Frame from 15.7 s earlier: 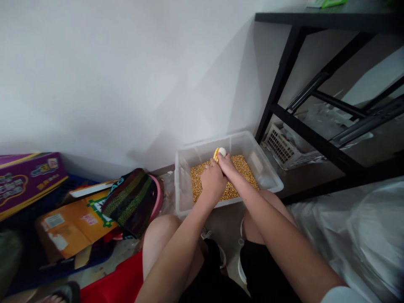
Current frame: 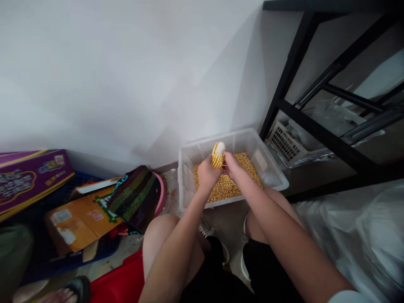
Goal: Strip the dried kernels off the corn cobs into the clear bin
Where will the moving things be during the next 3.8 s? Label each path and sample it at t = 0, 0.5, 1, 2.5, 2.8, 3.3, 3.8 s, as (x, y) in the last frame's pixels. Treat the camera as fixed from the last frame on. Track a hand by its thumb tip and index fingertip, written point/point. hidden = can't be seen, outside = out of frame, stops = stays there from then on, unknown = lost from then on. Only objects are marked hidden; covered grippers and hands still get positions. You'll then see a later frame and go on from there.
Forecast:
dried yellow corn cob: (217, 160) (220, 164) (219, 165) (217, 167) (216, 166) (218, 168) (215, 173)

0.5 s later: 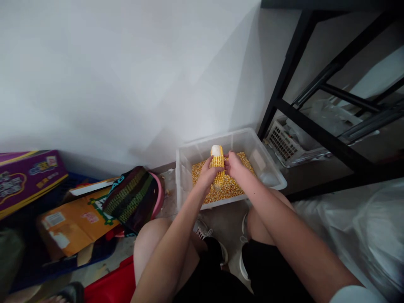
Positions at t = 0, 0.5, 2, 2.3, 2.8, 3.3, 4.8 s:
dried yellow corn cob: (218, 164) (218, 166) (216, 167) (215, 167) (216, 168) (214, 173) (219, 177)

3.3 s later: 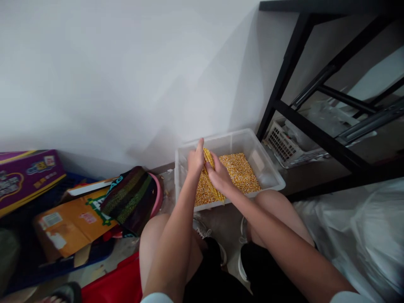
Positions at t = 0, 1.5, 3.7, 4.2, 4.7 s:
dried yellow corn cob: (212, 173) (217, 178) (229, 163) stops
left hand: (201, 140)/(205, 155) (210, 143)/(212, 159) (217, 133)/(220, 146) (218, 134)/(222, 145) (215, 139)/(219, 141)
right hand: (207, 161)/(210, 151) (219, 151)/(212, 161) (223, 135)/(217, 147) unknown

